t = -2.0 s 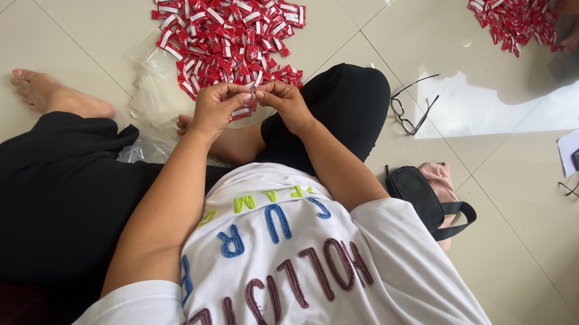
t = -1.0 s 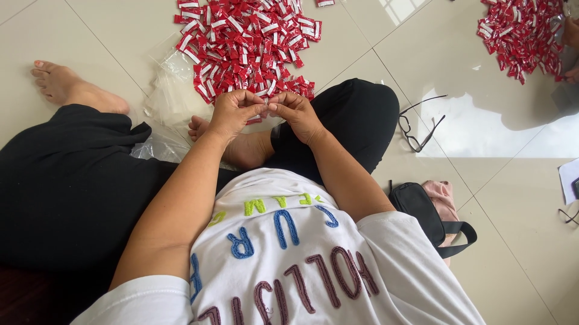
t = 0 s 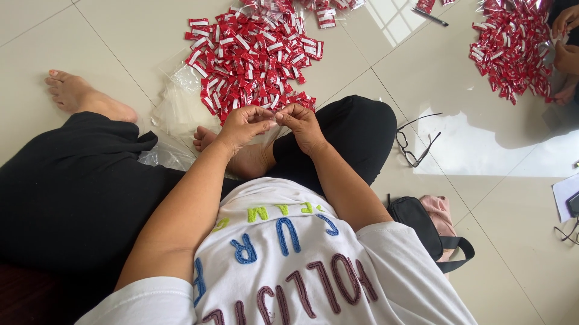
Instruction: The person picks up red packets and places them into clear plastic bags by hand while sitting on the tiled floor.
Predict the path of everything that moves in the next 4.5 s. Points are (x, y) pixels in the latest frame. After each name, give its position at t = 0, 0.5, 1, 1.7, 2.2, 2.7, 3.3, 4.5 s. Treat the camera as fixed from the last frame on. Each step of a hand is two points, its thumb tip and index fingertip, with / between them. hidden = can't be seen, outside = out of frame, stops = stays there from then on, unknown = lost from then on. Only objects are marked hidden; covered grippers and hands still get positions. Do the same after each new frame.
left hand: (274, 126)/(271, 115) (267, 110)/(265, 105) (270, 111)/(267, 103) (275, 120)/(272, 114) stops

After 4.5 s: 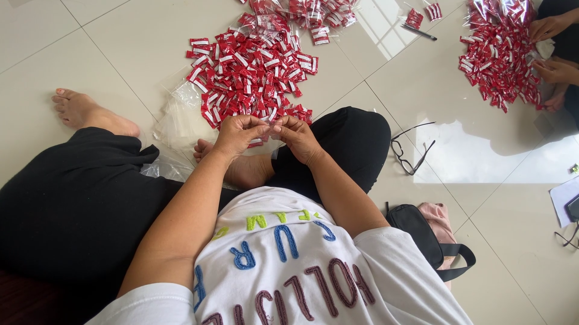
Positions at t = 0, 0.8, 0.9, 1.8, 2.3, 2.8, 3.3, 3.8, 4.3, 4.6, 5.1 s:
left hand: (269, 131)/(266, 126) (265, 124)/(263, 117) (266, 124)/(264, 117) (268, 132)/(265, 119) (263, 123)/(258, 115) (268, 124)/(263, 115) (267, 144)/(265, 131) (267, 141)/(265, 129) (268, 140)/(265, 129) (266, 136)/(263, 128) (266, 131)/(264, 123)
right hand: (274, 127)/(276, 125) (273, 125)/(274, 120) (272, 127)/(274, 123) (272, 119)/(274, 118) (271, 118)/(272, 114) (266, 128)/(269, 123) (265, 136)/(267, 131) (269, 132)/(270, 128) (272, 127)/(273, 126) stops

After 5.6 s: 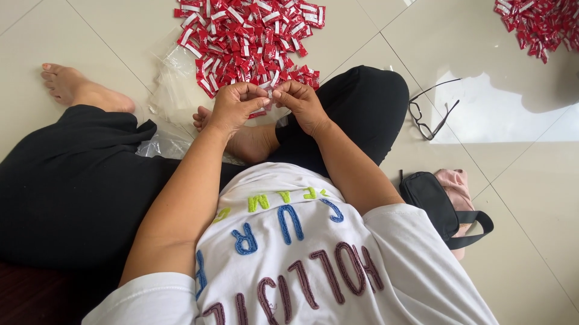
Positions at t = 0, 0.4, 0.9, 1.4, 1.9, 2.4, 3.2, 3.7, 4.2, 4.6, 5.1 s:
right hand: (273, 92)/(275, 94) (275, 89)/(275, 95) (276, 98)/(274, 92) (276, 97)/(279, 93) (270, 102)/(271, 95) (271, 102)/(271, 96) (268, 98)/(270, 92) (267, 97)/(263, 89) (270, 96)/(269, 92) (264, 105)/(266, 100) (264, 107)/(269, 102)

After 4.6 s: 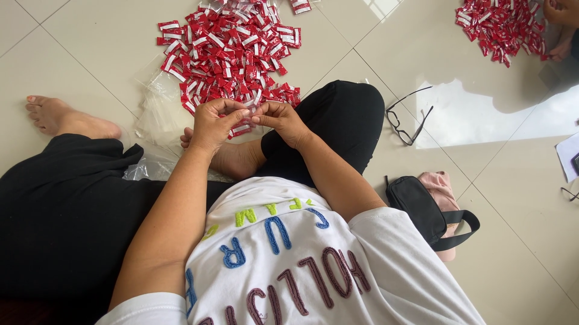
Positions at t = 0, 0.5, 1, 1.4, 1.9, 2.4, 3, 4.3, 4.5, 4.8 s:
left hand: (248, 114)/(244, 106) (250, 115)/(246, 108) (253, 117)/(249, 108) (249, 113)/(246, 107) (258, 121)/(255, 111) (252, 114)/(245, 102) (255, 118)/(251, 107) (251, 110)/(248, 99) (252, 114)/(249, 105) (255, 123)/(252, 110)
right hand: (253, 119)/(254, 114) (253, 121)/(257, 116) (256, 110)/(254, 105) (255, 112)/(255, 107) (257, 109)/(257, 105) (255, 111)/(258, 108) (257, 102)/(258, 97) (252, 117)/(254, 107) (258, 112)/(256, 101) (257, 110)/(258, 106)

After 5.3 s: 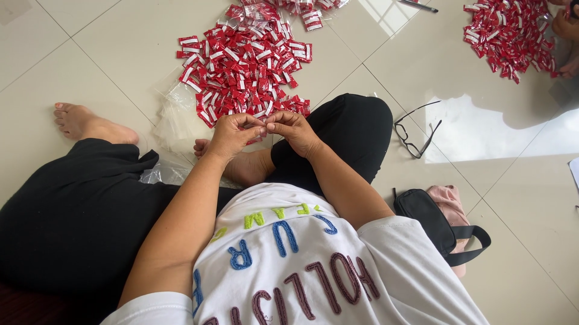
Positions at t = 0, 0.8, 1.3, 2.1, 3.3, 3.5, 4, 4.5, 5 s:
left hand: (267, 134)/(266, 125) (258, 124)/(257, 116) (264, 125)/(259, 119) (262, 128)/(260, 121) (262, 123)/(257, 116) (264, 127)/(260, 121) (266, 126)/(261, 116) (257, 122)/(253, 116) (251, 121)/(244, 116)

